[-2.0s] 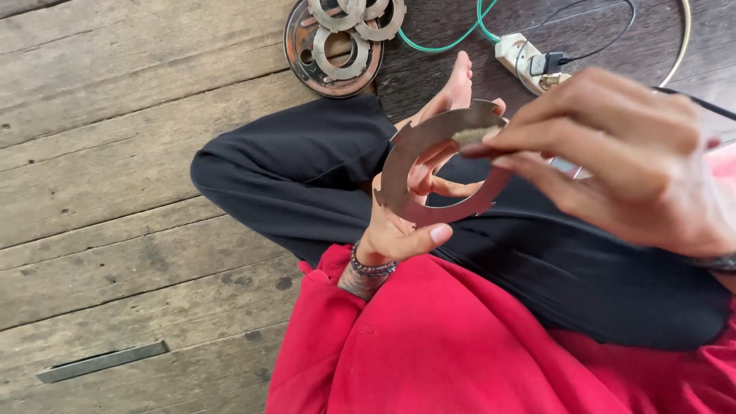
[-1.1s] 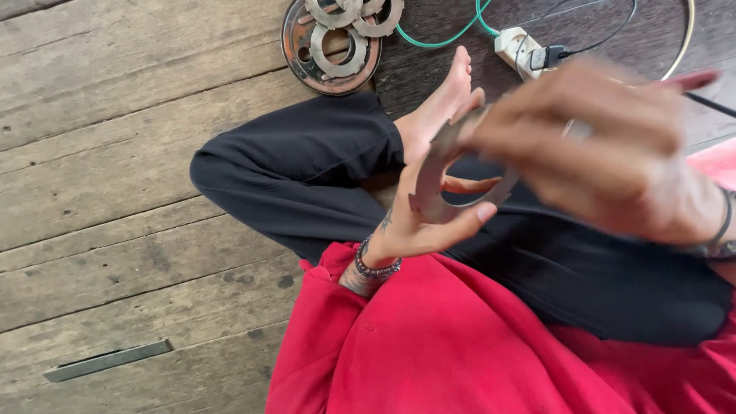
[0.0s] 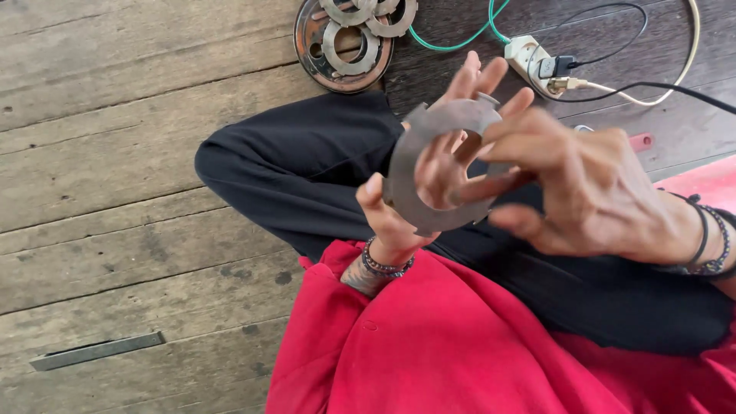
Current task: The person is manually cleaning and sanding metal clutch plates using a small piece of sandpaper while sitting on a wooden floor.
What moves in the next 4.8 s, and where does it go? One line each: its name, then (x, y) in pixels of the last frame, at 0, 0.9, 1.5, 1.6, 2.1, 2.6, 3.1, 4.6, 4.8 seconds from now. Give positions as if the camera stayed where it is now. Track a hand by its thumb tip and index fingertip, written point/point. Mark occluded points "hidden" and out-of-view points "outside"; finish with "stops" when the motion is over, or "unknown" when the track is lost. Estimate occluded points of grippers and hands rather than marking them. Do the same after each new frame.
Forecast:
ring-shaped metal clutch plate: (449, 164) (484, 165) (462, 196) (469, 190) (476, 188) (467, 184) (452, 165) (483, 197) (480, 194)
pink-handled toothbrush: (546, 161) (576, 97) (577, 86) (583, 84) (550, 131) (555, 132) (540, 132) (565, 94) (552, 128)
left hand: (382, 173)/(465, 87) (436, 183)/(529, 129) (422, 179)/(498, 136) (413, 181)/(497, 133) (437, 246)/(491, 95) (431, 258)/(480, 98) (430, 251)/(467, 87) (448, 276)/(506, 136) (453, 273)/(501, 135)
right hand: (481, 216)/(493, 150) (482, 177)/(449, 204) (491, 148)/(465, 164) (499, 128)/(479, 142) (512, 124)/(521, 115) (509, 127)/(516, 106) (499, 128)/(503, 109) (518, 153)/(489, 154) (523, 128)/(506, 120)

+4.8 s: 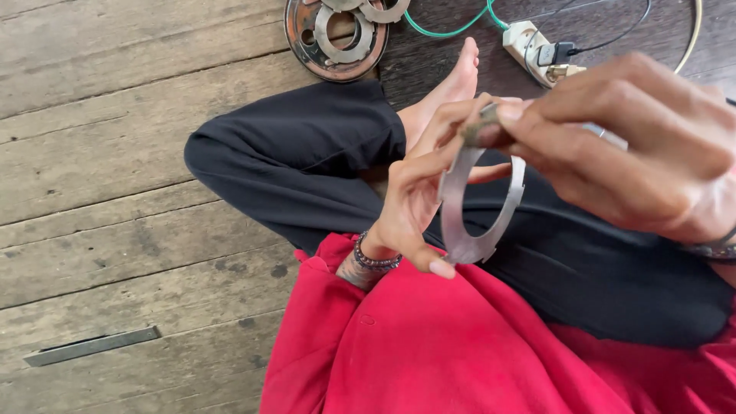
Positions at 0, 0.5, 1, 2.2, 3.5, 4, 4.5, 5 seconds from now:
ring-shaped metal clutch plate: (482, 193) (409, 158) (420, 155) (402, 158) (457, 210) (439, 211) (427, 211) (429, 193)
pink-handled toothbrush: (558, 124) (553, 149) (529, 220) (559, 163) (554, 132) (555, 133) (584, 147) (563, 154)
left hand: (454, 274)/(505, 132) (397, 238)/(377, 67) (400, 158)/(393, 65) (366, 115)/(366, 70) (453, 283)/(446, 146) (411, 257)/(434, 155) (411, 228)/(439, 146) (402, 226)/(465, 157)
right hand: (527, 125)/(510, 116) (500, 167)/(486, 152) (481, 230)/(473, 213) (497, 175)/(498, 154) (515, 154)/(524, 117) (518, 159)/(522, 117) (536, 144)/(550, 111) (525, 172)/(502, 152)

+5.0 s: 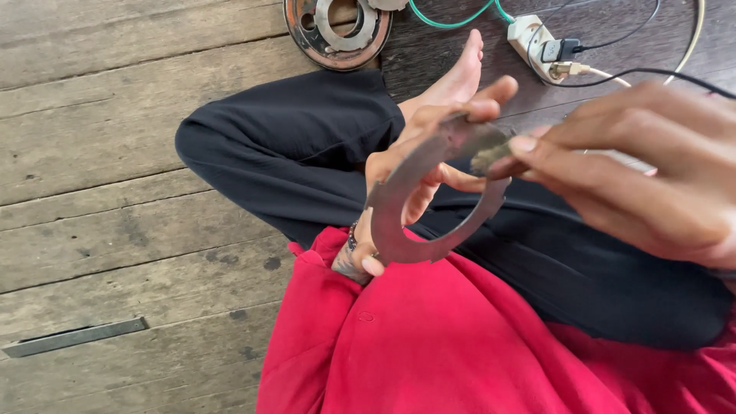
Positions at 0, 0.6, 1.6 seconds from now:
ring-shaped metal clutch plate: (440, 190) (437, 181) (466, 204)
pink-handled toothbrush: (581, 152) (610, 122) (603, 99)
left hand: (411, 224)/(479, 152) (419, 158)/(479, 87) (396, 279)/(508, 142)
right hand: (538, 169)/(516, 148) (562, 186)/(514, 154) (547, 150)/(511, 154)

